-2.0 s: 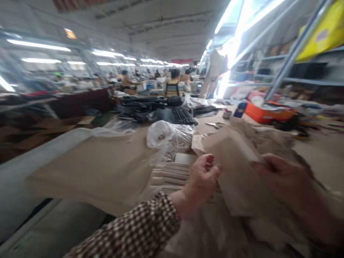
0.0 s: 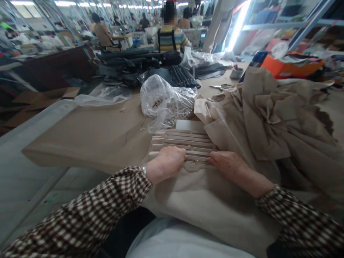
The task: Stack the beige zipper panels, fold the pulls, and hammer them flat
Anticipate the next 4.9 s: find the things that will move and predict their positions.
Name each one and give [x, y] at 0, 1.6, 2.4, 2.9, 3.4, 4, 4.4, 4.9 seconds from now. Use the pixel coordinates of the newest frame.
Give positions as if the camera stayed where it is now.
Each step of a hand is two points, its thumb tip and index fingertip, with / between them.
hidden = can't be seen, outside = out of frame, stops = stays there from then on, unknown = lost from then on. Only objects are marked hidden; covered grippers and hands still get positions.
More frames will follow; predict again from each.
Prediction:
beige zipper panel: [202, 193] [215, 193] stops
beige zipper panel: hidden [245, 145] [257, 151] [229, 144] [240, 145] [256, 154] [284, 148] [266, 128]
left hand: [186, 156]/[182, 159] [187, 177]/[199, 169] [231, 153]/[232, 153] [234, 135]/[235, 134] [238, 136]/[241, 134] [257, 121]/[251, 127] [269, 89]/[271, 93] unknown
right hand: [211, 159]/[214, 163] [257, 131]/[251, 134] [248, 128]/[251, 135] [230, 139]/[229, 133] [242, 139]/[237, 134] [272, 132]/[261, 123] [284, 116]/[263, 113] outside/[330, 85]

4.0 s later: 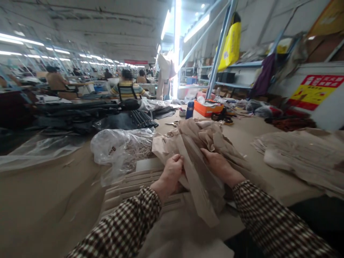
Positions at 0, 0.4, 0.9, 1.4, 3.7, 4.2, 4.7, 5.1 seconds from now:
beige zipper panel: [199, 179] [193, 179] [170, 173] outside hidden hidden outside hidden
beige zipper panel: hidden hidden hidden hidden [191, 160] [188, 177] [172, 255] outside
left hand: [189, 155]/[189, 158] [180, 139]/[183, 140] unknown
right hand: [205, 157]/[199, 151] [191, 155]/[181, 154] [197, 138]/[191, 143] unknown

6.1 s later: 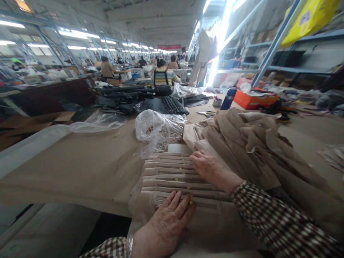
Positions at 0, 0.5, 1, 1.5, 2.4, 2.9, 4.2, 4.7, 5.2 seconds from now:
beige zipper panel: hidden hidden hidden hidden [213, 151] [227, 149] hidden outside hidden
left hand: [189, 232]/[194, 207] [185, 228]/[194, 206] [183, 208]/[192, 184] [182, 206]/[192, 185] [180, 201]/[187, 186] unknown
right hand: [195, 165]/[191, 163] [190, 160]/[194, 157] [188, 147]/[190, 146] [183, 159]/[182, 150] [230, 156]/[226, 153] [225, 151]/[228, 148] unknown

